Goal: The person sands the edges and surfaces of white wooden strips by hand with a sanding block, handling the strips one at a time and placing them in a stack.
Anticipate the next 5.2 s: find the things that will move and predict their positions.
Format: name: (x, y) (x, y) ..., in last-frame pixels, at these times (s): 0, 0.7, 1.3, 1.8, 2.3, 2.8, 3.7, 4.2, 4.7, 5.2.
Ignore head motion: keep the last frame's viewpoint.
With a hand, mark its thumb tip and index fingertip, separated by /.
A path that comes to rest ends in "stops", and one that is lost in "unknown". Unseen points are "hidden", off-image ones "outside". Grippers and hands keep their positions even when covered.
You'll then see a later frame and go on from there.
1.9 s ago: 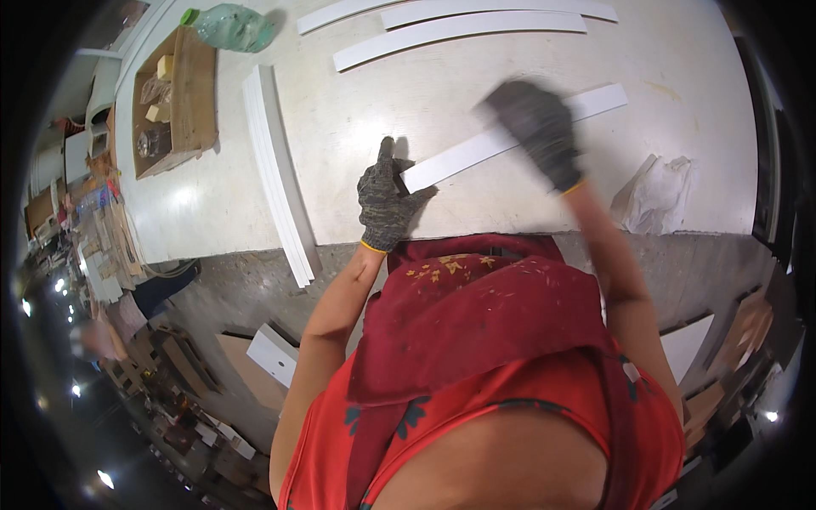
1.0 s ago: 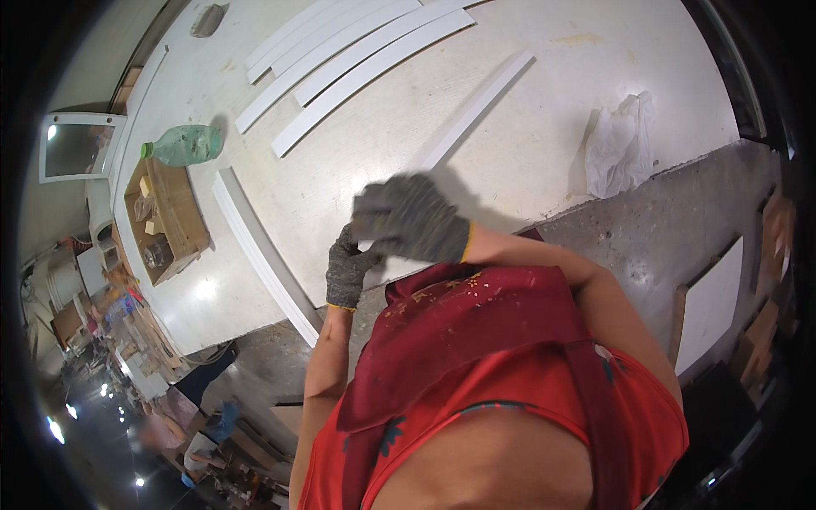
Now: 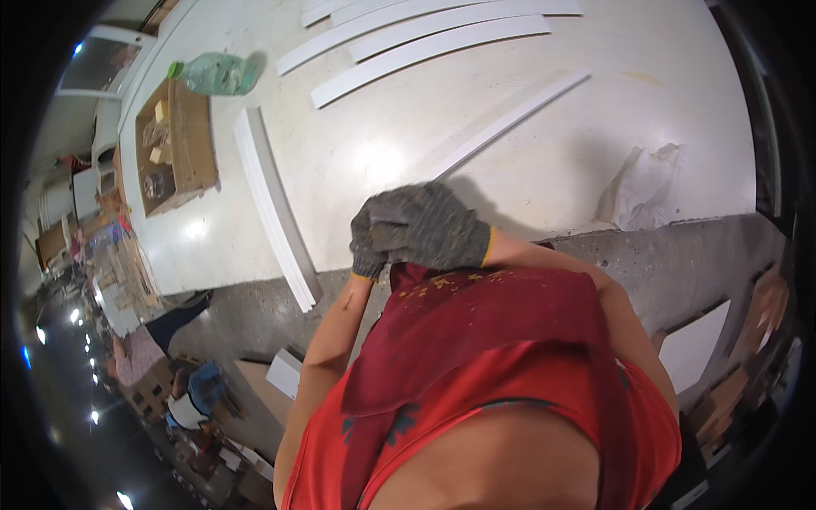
dark sanding block: (388, 224) (576, 86) (578, 84) (578, 85) (577, 85) (575, 82) (578, 86) (568, 87) (437, 124) (542, 52)
white wooden strip: (491, 130) (373, 187) (283, 204) (296, 207) (295, 205) (304, 202) (276, 211) stops
white wooden strip: (427, 46) (427, 46) (427, 46) (427, 46) (427, 46) (427, 46) (427, 46) (436, 57) (471, 130) (467, 139)
left hand: (393, 215)/(387, 193) (332, 293)/(337, 289) (325, 291)/(316, 286) (353, 306)/(343, 303) (346, 300)/(340, 299) (346, 290)/(340, 294) (372, 275)/(376, 275) (351, 120)/(337, 93) (409, 216)/(364, 174) (414, 211)/(371, 167)
right hand: (395, 239)/(391, 236) (568, 93)/(583, 74) (567, 93)/(582, 72) (568, 94)/(581, 74) (568, 92)/(582, 75) (566, 91)/(579, 71) (569, 93)/(580, 75) (556, 96)/(569, 79) (440, 141)/(433, 128) (516, 66)/(520, 46)

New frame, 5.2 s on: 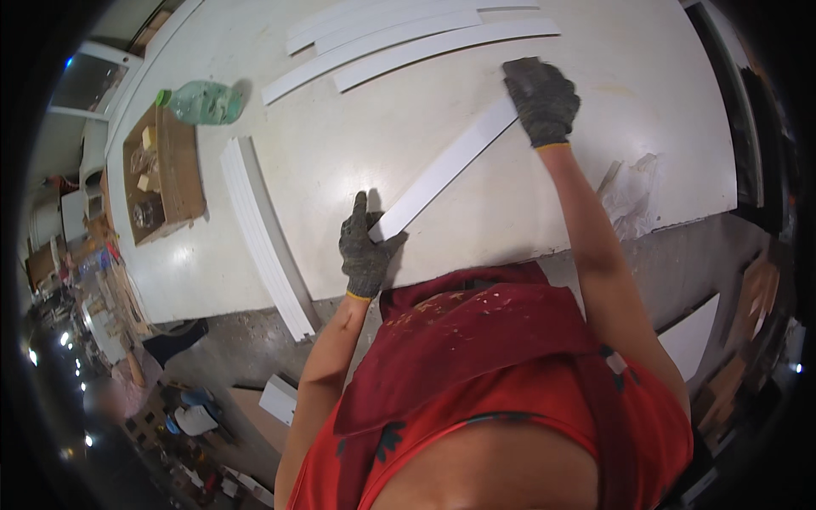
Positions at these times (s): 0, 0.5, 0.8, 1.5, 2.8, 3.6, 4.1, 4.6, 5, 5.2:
dark sanding block: (522, 74) (493, 105) (394, 195) (555, 67) (589, 71) (476, 121) (554, 92) (399, 195) (443, 142) (517, 102)
white wooden strip: (450, 163) (458, 156) (456, 153) (458, 148) (458, 150) (449, 163) (454, 172) (463, 163) (454, 179) (456, 173)
left hand: (401, 236)/(359, 194) (400, 235)/(335, 204) (401, 235)/(330, 204) (385, 240)/(376, 211) (389, 229)/(353, 197) (380, 239)/(366, 229) (389, 255)/(378, 239) (392, 251)/(344, 217) (393, 248)/(351, 214) (390, 252)/(351, 218)
right hand: (497, 88)/(500, 69) (480, 118)/(477, 101) (403, 211)/(394, 198) (550, 72)/(548, 59) (584, 62)/(592, 63) (483, 124)/(466, 116) (549, 95)/(556, 74) (405, 208)/(399, 199) (451, 153)/(449, 142) (511, 110)/(508, 98)

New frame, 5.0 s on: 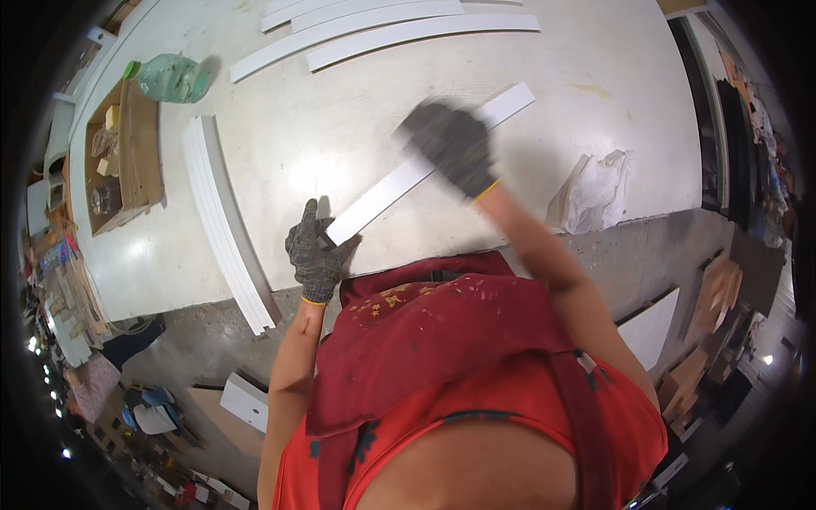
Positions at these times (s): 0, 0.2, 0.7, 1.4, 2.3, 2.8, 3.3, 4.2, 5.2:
dark sanding block: (416, 127) (495, 93) (403, 144) (356, 246) (543, 81) (399, 159) (533, 98) (538, 97) (201, 124)
white wooden strip: (423, 166) (427, 160) (433, 161) (433, 158) (456, 139) (443, 151) (296, 153) (237, 206) (236, 216)
left hand: (356, 236)/(314, 199) (352, 240)/(314, 203) (336, 235)/(335, 218) (334, 224)/(336, 214) (385, 210)/(373, 169) (378, 243)/(379, 209) (322, 258)/(311, 235) (268, 256)/(216, 256) (285, 255)/(233, 249)
right hand: (423, 139)/(421, 128) (488, 101)/(486, 88) (410, 154)/(408, 144) (362, 257)/(349, 242) (538, 87)/(539, 73) (405, 171)/(399, 161) (521, 105)/(533, 89) (528, 104)/(540, 84) (204, 135)/(198, 118)

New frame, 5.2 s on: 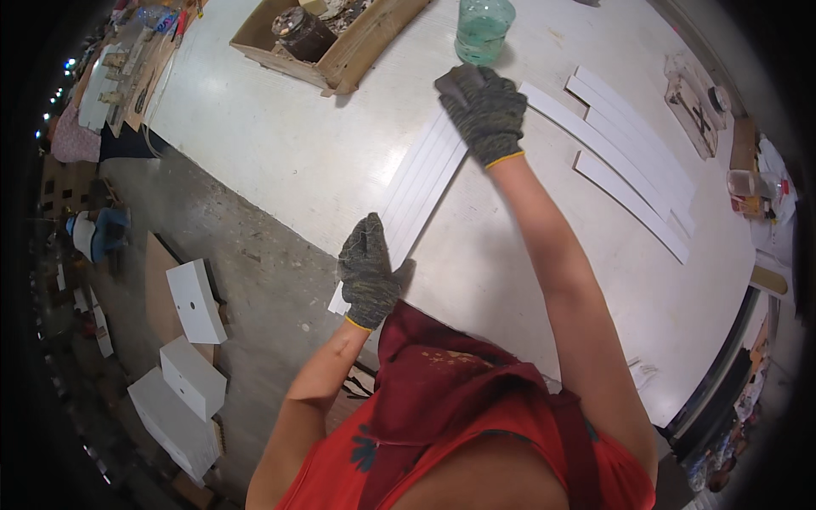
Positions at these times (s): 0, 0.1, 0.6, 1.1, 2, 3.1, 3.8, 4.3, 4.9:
dark sanding block: (451, 87) (455, 80) (468, 99) (440, 98) (495, 83) (649, 307) (674, 245) (600, 250) (611, 253)
white wooden strip: (635, 205) (635, 205) (635, 205) (635, 205) (635, 205) (633, 223) (606, 265) (591, 268) (588, 271)
left hand: (407, 260)/(372, 216) (409, 263)/(372, 217) (411, 264)/(373, 217) (398, 262)/(364, 217) (395, 254)/(361, 209) (547, 209)/(573, 175) (500, 284)/(509, 232) (505, 286)/(498, 228) (517, 288)/(508, 226)
right hand: (445, 98)/(454, 79) (445, 95)/(457, 70) (453, 118)/(462, 91) (429, 117)/(438, 101) (487, 87)/(492, 82) (637, 301)/(649, 299) (673, 242)/(678, 236) (593, 259)/(597, 253) (591, 258)/(593, 249)

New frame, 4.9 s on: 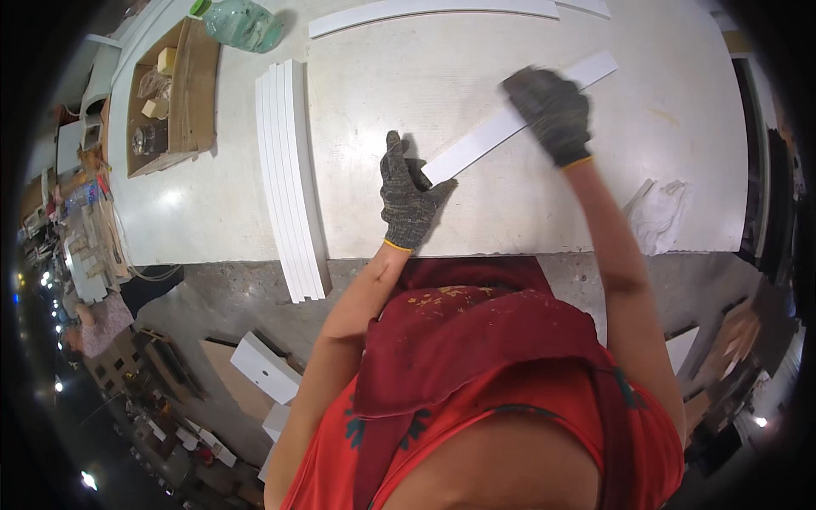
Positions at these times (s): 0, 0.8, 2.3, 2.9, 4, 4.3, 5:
dark sanding block: (520, 87) (468, 123) (486, 126) (633, 94) (509, 122) (452, 145) (440, 148)
white wooden strip: (513, 120) (563, 105) (551, 118) (545, 120) (527, 127) stops
left hand: (452, 184)/(391, 135) (452, 147)/(438, 96) (441, 154)/(437, 134) (441, 158)/(440, 138) (444, 159)/(428, 147) (436, 158)/(427, 147) (442, 154)/(429, 145)
right hand: (503, 106)/(498, 95) (462, 152)/(460, 132) (495, 126)/(498, 116) (622, 91)/(627, 86) (493, 139)/(489, 121) (449, 172)/(438, 142) (442, 163)/(434, 142)

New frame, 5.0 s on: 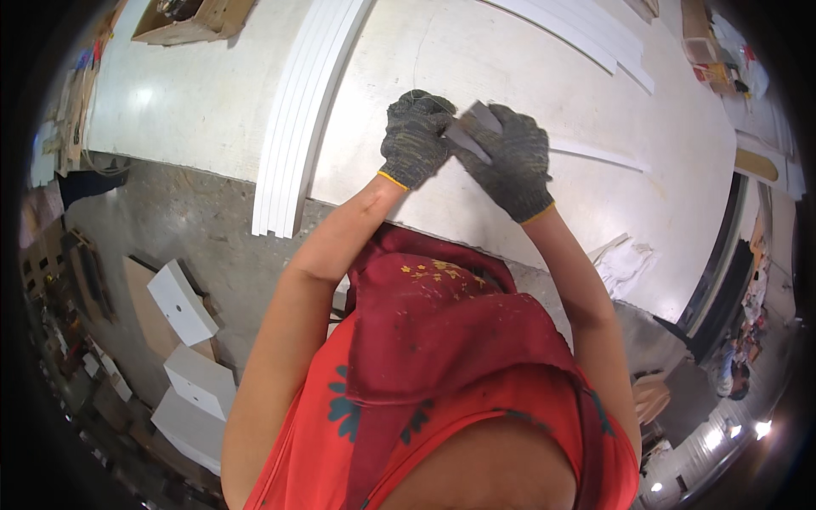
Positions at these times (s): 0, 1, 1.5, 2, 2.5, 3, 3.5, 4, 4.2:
dark sanding block: (473, 130) (612, 156) (621, 193) (612, 167) (473, 147) (494, 154) (471, 166) (604, 176) (587, 163)
white wooden strip: (552, 147) (546, 142) (529, 156) (520, 167) (530, 159) (527, 159) (528, 159) (524, 156) (522, 153)
left hand: (462, 138)/(455, 124) (464, 143)/(457, 127) (418, 151)/(433, 131) (427, 195)/(435, 138) (431, 177)/(434, 125) (427, 176)/(436, 125) (421, 173)/(435, 141) (405, 170)/(419, 141) (402, 169)/(417, 136)
right hand: (467, 145)/(470, 122) (602, 153)/(612, 144) (619, 191)/(635, 185) (600, 167)/(620, 159) (463, 163)/(479, 130) (472, 176)/(480, 152) (453, 188)/(458, 159) (586, 178)/(592, 167) (570, 165)/(576, 155)

